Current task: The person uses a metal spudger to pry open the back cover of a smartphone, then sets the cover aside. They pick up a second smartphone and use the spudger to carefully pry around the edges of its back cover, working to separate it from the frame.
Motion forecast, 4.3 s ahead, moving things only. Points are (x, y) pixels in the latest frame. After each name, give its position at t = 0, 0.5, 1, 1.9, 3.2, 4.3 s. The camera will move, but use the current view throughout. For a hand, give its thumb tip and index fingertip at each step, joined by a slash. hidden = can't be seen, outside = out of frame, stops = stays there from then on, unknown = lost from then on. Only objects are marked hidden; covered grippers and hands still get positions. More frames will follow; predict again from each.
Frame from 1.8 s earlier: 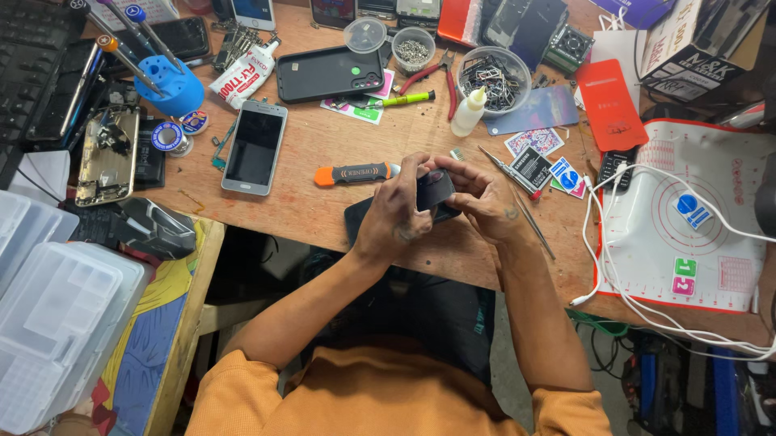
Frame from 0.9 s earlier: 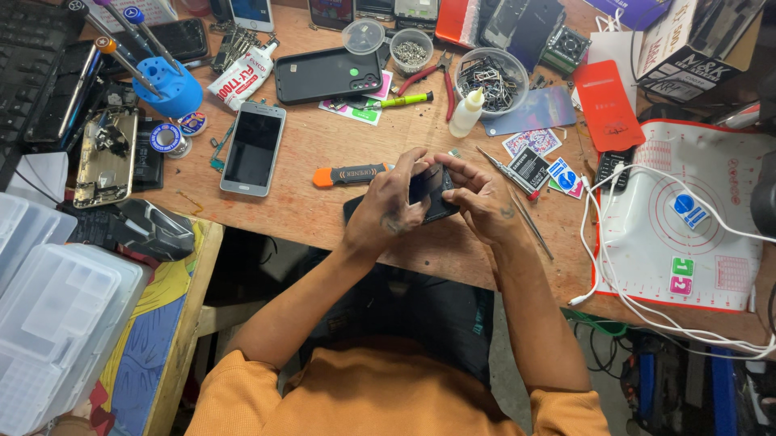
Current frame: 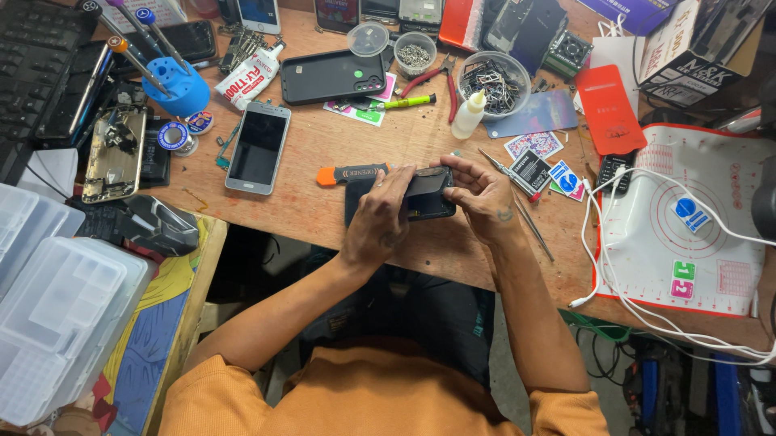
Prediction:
gray phone back cover: (410, 190) (411, 192) (409, 187) (351, 154) (362, 152) (323, 142)
black smartphone body with yellow-edged battery: (409, 206) (407, 210) (408, 203) (397, 195) stops
left hand: (398, 207)/(411, 162) (402, 213)/(408, 170) (394, 195)/(404, 157) (359, 165)/(370, 150) (355, 176)/(355, 164) (339, 165)/(342, 197)
right hand: (447, 192)/(445, 159) (447, 189)/(446, 158) (444, 192)/(445, 159) (437, 205)/(428, 174) stops

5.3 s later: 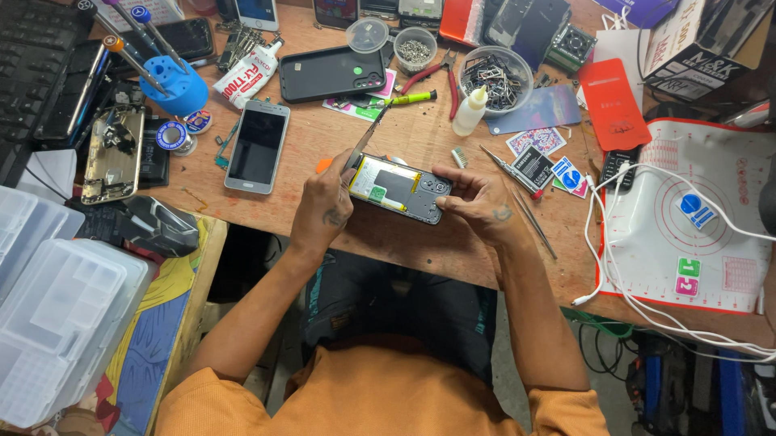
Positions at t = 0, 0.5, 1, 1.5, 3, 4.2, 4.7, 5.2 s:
gray phone back cover: (364, 142) (367, 145) (376, 148) (375, 161) (334, 149) (348, 129) (364, 174) (358, 178)
black smartphone body with yellow-edged battery: (399, 190) (400, 193) (404, 198) (411, 209) (452, 220) (433, 164) (428, 160) (428, 160)
thin metal tweezers / spudger: (536, 225) (536, 225) (536, 225) (536, 225) (536, 225) (536, 225) (521, 199) (548, 195)
white and green toothbrush: (462, 161) (462, 161) (462, 161) (462, 161) (486, 186) (503, 180) stops
left hand: (349, 174)/(354, 154) (350, 175)/(356, 158) (340, 183)/(356, 172) (340, 185)/(342, 180) (341, 182)/(339, 182) (349, 158)/(345, 143) (388, 202)/(374, 198) (379, 200)/(376, 201)
right hand: (438, 203)/(434, 172) (443, 207)/(437, 176) (450, 213)/(441, 182) (459, 216)/(443, 183) (460, 262)/(487, 199) (436, 201)/(467, 160) (533, 216)/(543, 209) (548, 201)/(558, 201)

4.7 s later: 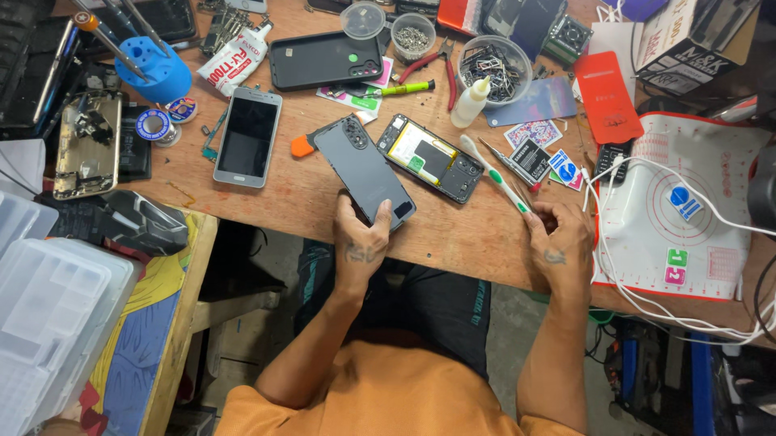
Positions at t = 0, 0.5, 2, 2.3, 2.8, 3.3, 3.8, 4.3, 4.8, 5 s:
gray phone back cover: (364, 171) (357, 174) (368, 210) stops
thin metal tweezers / spudger: (519, 199) (547, 195) (405, 200) (411, 202) (399, 212) (397, 210) (395, 206) (395, 209) (399, 202) (408, 207)
left hand: (388, 200)/(372, 196) (379, 198)/(374, 198) (376, 251)/(368, 245) (382, 221)/(367, 193) (386, 220)/(368, 193) (387, 221)/(370, 195) (386, 221)/(368, 196) (386, 222)/(368, 195) (385, 222)/(366, 197) (377, 212)/(368, 193)
right hand: (529, 215)/(538, 208) (545, 201)/(554, 201) (404, 205)/(401, 177) (409, 206)/(411, 193) (407, 225)/(394, 202) (404, 225)/(393, 202) (403, 214)/(393, 191) (406, 223)/(391, 201) (401, 208)/(396, 190) (412, 214)/(408, 199)

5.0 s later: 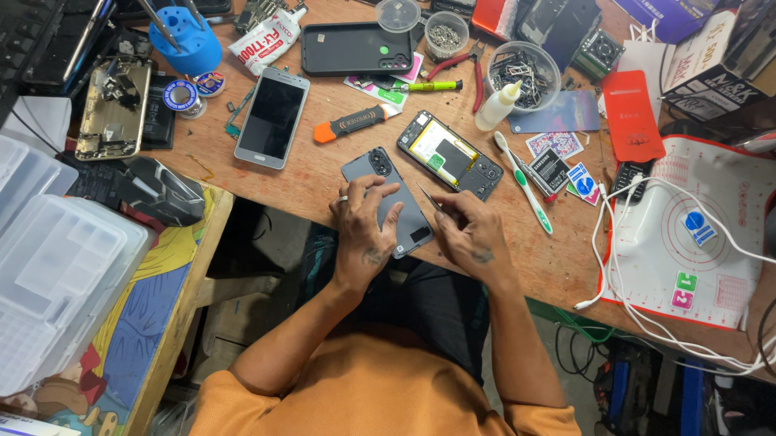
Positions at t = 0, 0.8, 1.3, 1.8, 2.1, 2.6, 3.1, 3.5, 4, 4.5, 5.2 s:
thin metal tweezers / spudger: (435, 205) (460, 221) (416, 201) (415, 199) (413, 194) (414, 196) (413, 196) stops
left hand: (402, 206)/(395, 186) (465, 289)/(433, 274) (408, 217)/(402, 200) (409, 218)/(401, 209) stops
right hand: (437, 212)/(434, 196) (462, 233)/(458, 211) (420, 209)/(414, 191) (417, 210)/(410, 189) (417, 208)/(409, 188) (420, 210)/(412, 190) (416, 207)/(409, 188) stops

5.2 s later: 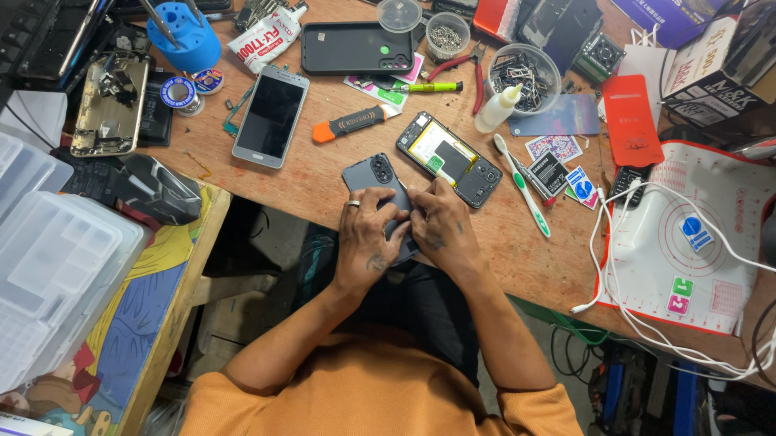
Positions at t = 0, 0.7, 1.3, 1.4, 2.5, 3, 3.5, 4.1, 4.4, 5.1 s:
thin metal tweezers / spudger: (411, 196) (409, 190) (424, 188) (433, 187) (406, 177) (427, 187) (462, 205) (474, 230) (450, 205) (417, 195)
left hand: (409, 226)/(401, 218) (407, 225)/(400, 218) (411, 227)/(403, 218) (411, 227)/(403, 217) (403, 230)/(401, 222) (408, 229)/(404, 223) (407, 228)/(401, 223) (409, 227)/(402, 224) (402, 215)/(398, 213) (402, 206)/(380, 158)
right hand: (412, 211)/(407, 192) (413, 204)/(406, 184) (425, 198)/(421, 177) (434, 199)/(431, 180) (402, 181)/(412, 177) (423, 195)/(432, 192) (452, 208)/(461, 212) (462, 224)/(470, 227) (448, 209)/(453, 195) (412, 195)/(411, 186)

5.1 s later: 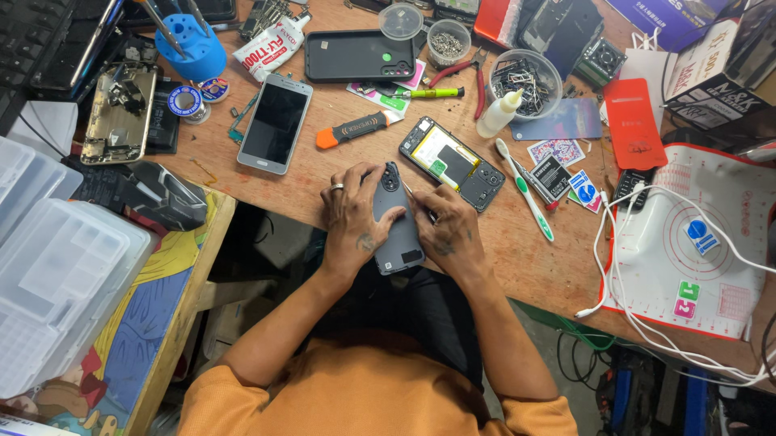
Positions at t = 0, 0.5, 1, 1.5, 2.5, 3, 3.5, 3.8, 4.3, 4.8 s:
gray phone back cover: (390, 218) (391, 220) (392, 225) (394, 234) stops

